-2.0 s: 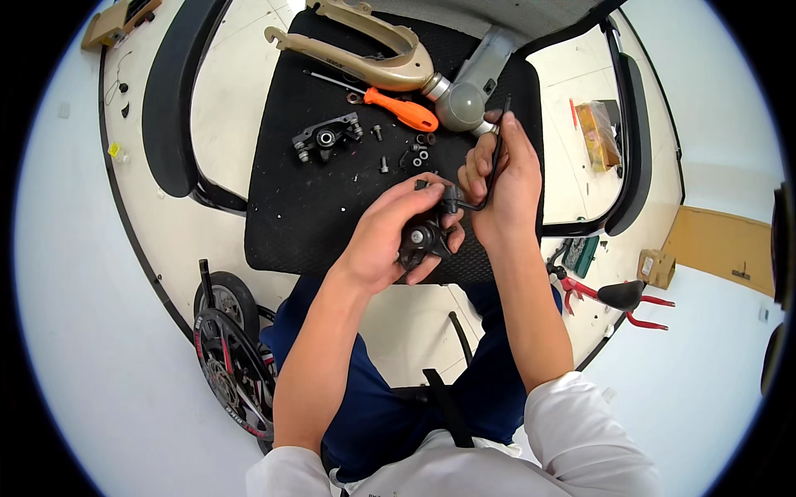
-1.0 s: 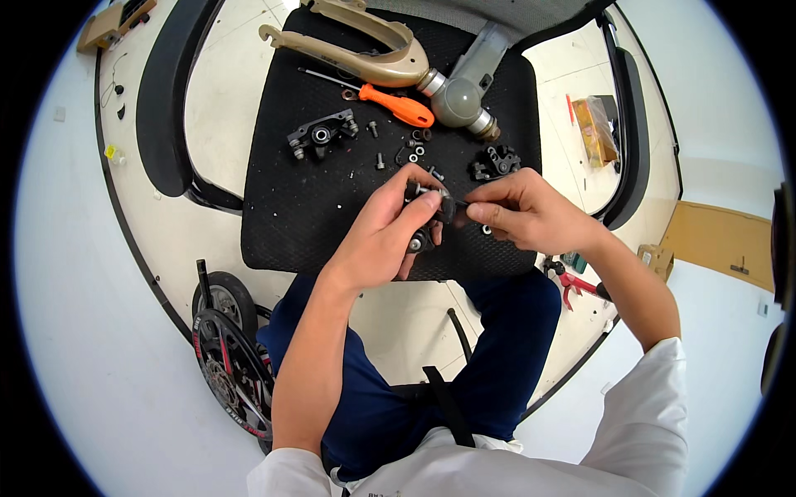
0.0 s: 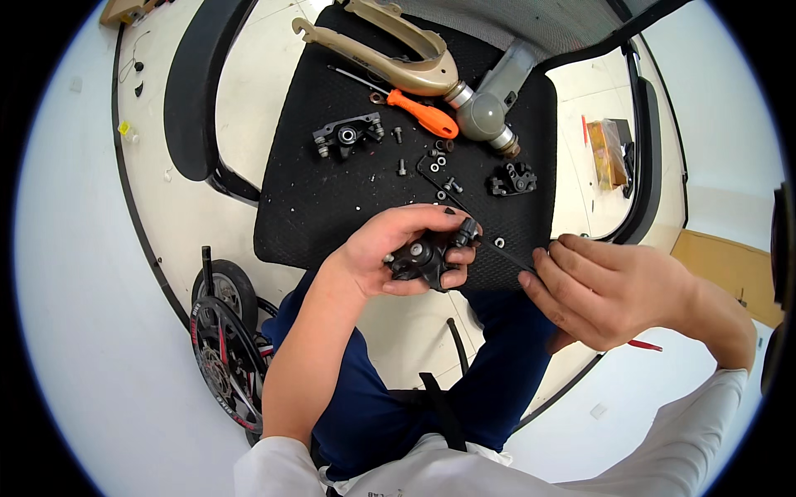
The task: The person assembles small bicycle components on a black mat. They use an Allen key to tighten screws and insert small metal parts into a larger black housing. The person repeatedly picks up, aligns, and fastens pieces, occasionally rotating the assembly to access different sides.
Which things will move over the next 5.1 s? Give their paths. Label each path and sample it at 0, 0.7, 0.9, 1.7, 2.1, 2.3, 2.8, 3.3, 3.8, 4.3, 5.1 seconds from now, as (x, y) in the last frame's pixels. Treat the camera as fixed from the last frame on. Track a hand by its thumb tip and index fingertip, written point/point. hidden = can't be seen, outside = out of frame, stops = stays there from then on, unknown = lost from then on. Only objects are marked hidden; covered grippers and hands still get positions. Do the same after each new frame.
black brake caliper with lever arm: (429, 253) (431, 262) (429, 258) (423, 213) (416, 230) (416, 236) (417, 222) (415, 237) (426, 237) (416, 237) (413, 244)
long black Allen key: (517, 261) (518, 290) (526, 277) (509, 219) (518, 214) (523, 223) (508, 217) (510, 227) (511, 238) (518, 239) (510, 228)
left hand: (449, 214)/(480, 233) (457, 238)/(476, 248) (447, 236)/(469, 238) (458, 216)/(464, 205) (428, 183)/(454, 196) (429, 188)/(456, 208) (448, 222)/(448, 222) (442, 208)/(454, 224) (460, 249)/(454, 235) (443, 229)/(452, 231) (419, 194)/(447, 221)
right hand: (550, 321)/(539, 273) (515, 352)/(545, 319) (548, 324)/(544, 314) (555, 203)/(540, 246) (556, 238)/(573, 199) (572, 235)/(576, 210) (556, 226)/(542, 251) (550, 282)/(548, 237) (557, 220)/(541, 254) (560, 261)/(560, 247) (563, 279)/(561, 244)

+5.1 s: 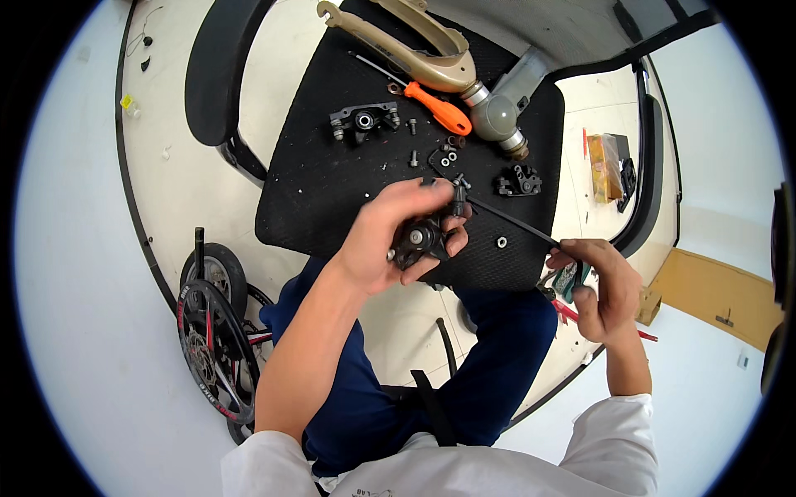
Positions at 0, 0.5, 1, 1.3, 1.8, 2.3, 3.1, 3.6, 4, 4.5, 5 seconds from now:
black brake caliper with lever arm: (427, 232) (426, 223) (442, 201) (444, 194) (448, 187) (449, 159) (437, 151) (437, 151) (439, 147) stops
long black Allen key: (520, 225) (513, 205) (516, 161) (509, 158) (515, 168) (497, 164) (477, 185) (474, 174) stops
left hand: (437, 183)/(461, 212) (433, 184)/(449, 213) (437, 154)/(467, 174) (442, 151)/(469, 170) (448, 152)/(469, 171) (430, 124)/(453, 123) (436, 158)/(437, 160) (440, 157)/(417, 150) (447, 157)/(416, 147) (447, 160)/(412, 151) (445, 164)/(414, 140)
right hand: (568, 278)/(569, 243) (584, 217)/(559, 215) (572, 150)/(549, 151) (564, 148)/(545, 150) (561, 160)/(541, 161) (494, 169)/(487, 173) (469, 182)/(466, 177) (466, 181)/(465, 182) (471, 172)/(467, 177) (471, 173)/(469, 186) (485, 171)/(483, 197)

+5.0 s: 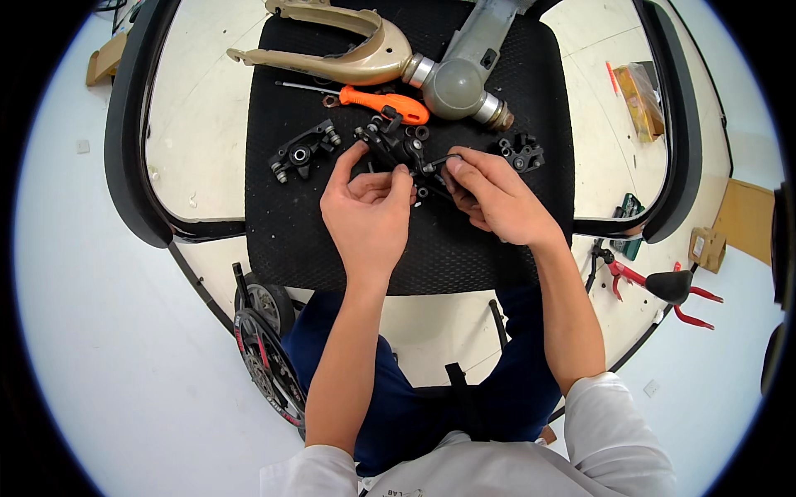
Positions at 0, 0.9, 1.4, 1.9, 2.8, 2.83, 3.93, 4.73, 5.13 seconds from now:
black brake caliper with lever arm: (396, 144) (393, 150) (402, 185) (397, 173) (394, 160) (391, 157) (377, 176) (396, 177) (406, 178)
long black Allen key: (443, 162) (442, 164) (434, 205) (474, 163) hidden hidden (427, 121) hidden hidden
silver caliper bolt: hidden hidden hidden hidden hidden hidden (411, 196) (426, 210) (442, 214)
left hand: (405, 166)/(371, 147) (400, 147)/(387, 159) (394, 138)/(407, 168) (393, 130)/(412, 163) (400, 139)/(412, 136) (396, 137)/(408, 135) (366, 141)/(379, 157) (382, 147)/(401, 159) (394, 142)/(409, 159)
right hand: (451, 162)/(458, 193) (439, 163)/(453, 188) (431, 212)/(440, 214) (506, 158)/(510, 153) (444, 267)/(382, 201) (447, 277)/(394, 212) (447, 140)/(433, 120) (427, 227)/(436, 219) (468, 223)/(459, 212)

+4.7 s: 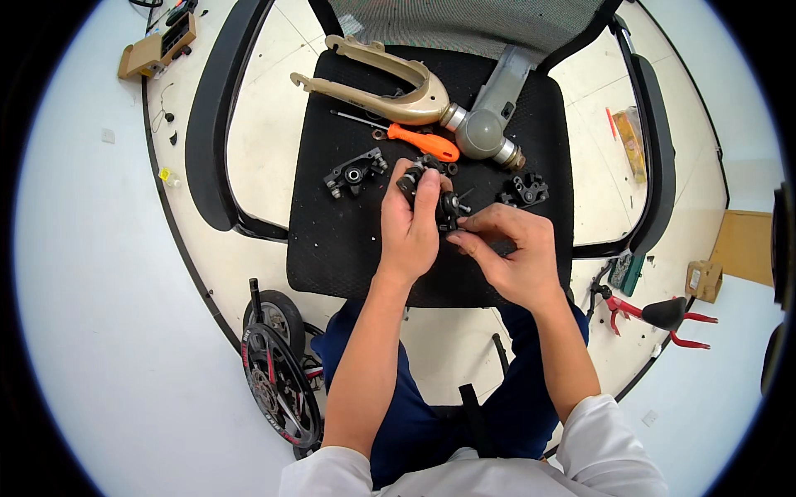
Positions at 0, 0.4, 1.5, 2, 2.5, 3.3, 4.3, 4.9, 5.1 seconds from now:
black brake caliper with lever arm: (438, 199) (444, 201) (452, 228) (447, 233) (404, 205) (400, 203) (428, 237) (426, 240) (432, 251)
long black Allen key: hidden hidden hidden hidden (480, 215) (446, 217) (481, 204) (470, 208) (477, 225)
silver caliper bolt: (459, 227) (474, 229) (454, 177) stops
left hand: (430, 174)/(442, 186) (438, 172)/(446, 187) (444, 199)/(461, 209) (446, 205)/(467, 212) (385, 179)/(406, 183) (380, 175)/(399, 184) (427, 195)/(438, 225) (431, 202)/(442, 233) (439, 213)/(442, 248)
right hand: (460, 240)/(467, 233) (493, 236)/(488, 226) (481, 195)/(471, 183) (473, 203)/(468, 189) (476, 221)/(478, 206) (474, 212)/(472, 203) (484, 203)/(480, 200) (468, 218)/(472, 198) (488, 225)/(483, 212)

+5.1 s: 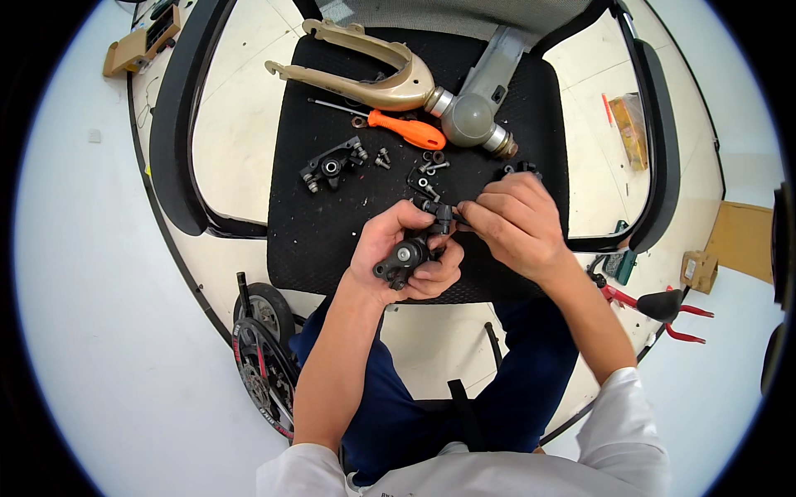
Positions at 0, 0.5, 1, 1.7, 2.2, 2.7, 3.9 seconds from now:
black brake caliper with lever arm: (412, 248) (406, 258) (395, 266) (385, 248) (373, 273) (408, 314) (389, 262)
long black Allen key: (461, 220) (488, 175) (466, 145) (463, 259) (449, 237) (497, 267) (440, 251)
left hand: (419, 206)/(423, 245) (413, 218)/(418, 250) (395, 229)/(426, 249) (379, 213)/(396, 234) (369, 232)/(389, 258) (422, 291)/(422, 307) (386, 230)/(397, 250)
right hand: (473, 219)/(467, 206) (475, 223)/(470, 206) (446, 227)/(446, 180) (485, 227)/(454, 207) (439, 253)/(442, 253) (513, 253)/(518, 247) (448, 296)/(437, 300)

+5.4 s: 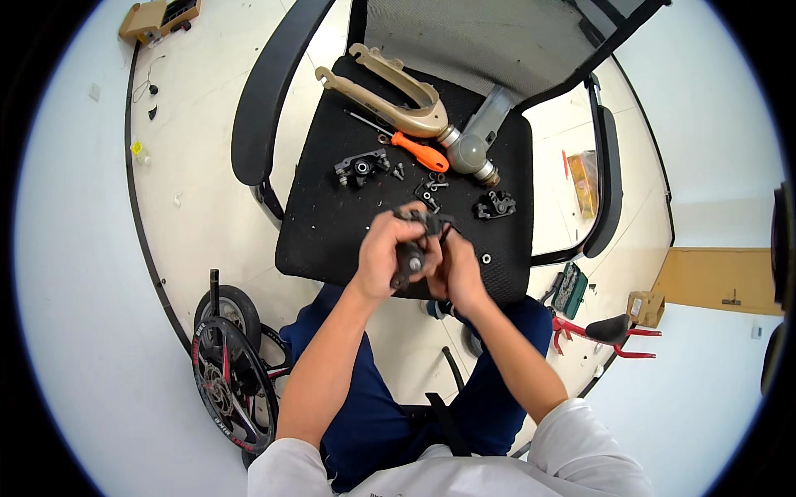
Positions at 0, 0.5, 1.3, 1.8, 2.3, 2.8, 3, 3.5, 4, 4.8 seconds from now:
black brake caliper with lever arm: (413, 250) (429, 275) (437, 282) (414, 244) (419, 250) (421, 264) (407, 233) (426, 268) (429, 260) (435, 267)
long black Allen key: (446, 239) (495, 217) (487, 225) (466, 243) (451, 257) (470, 213) (440, 243) (488, 213) (472, 237) (495, 243)
left hand: (416, 226)/(417, 240) (446, 253)/(440, 267) (449, 263)/(441, 271) (421, 221)/(423, 236) (423, 226)/(428, 240) (431, 238)/(428, 252) (404, 206)/(408, 223) (440, 243)/(434, 256) (436, 229)/(441, 241) (445, 233)/(441, 237)
right hand: (441, 235)/(435, 257) (502, 165)/(509, 175) (491, 186)/(499, 191) (487, 273)/(488, 283) (446, 273)/(442, 302) (473, 181)/(475, 210) (448, 261)/(449, 302) (529, 142)/(509, 179) (453, 232)/(429, 258) (525, 237)/(525, 262)

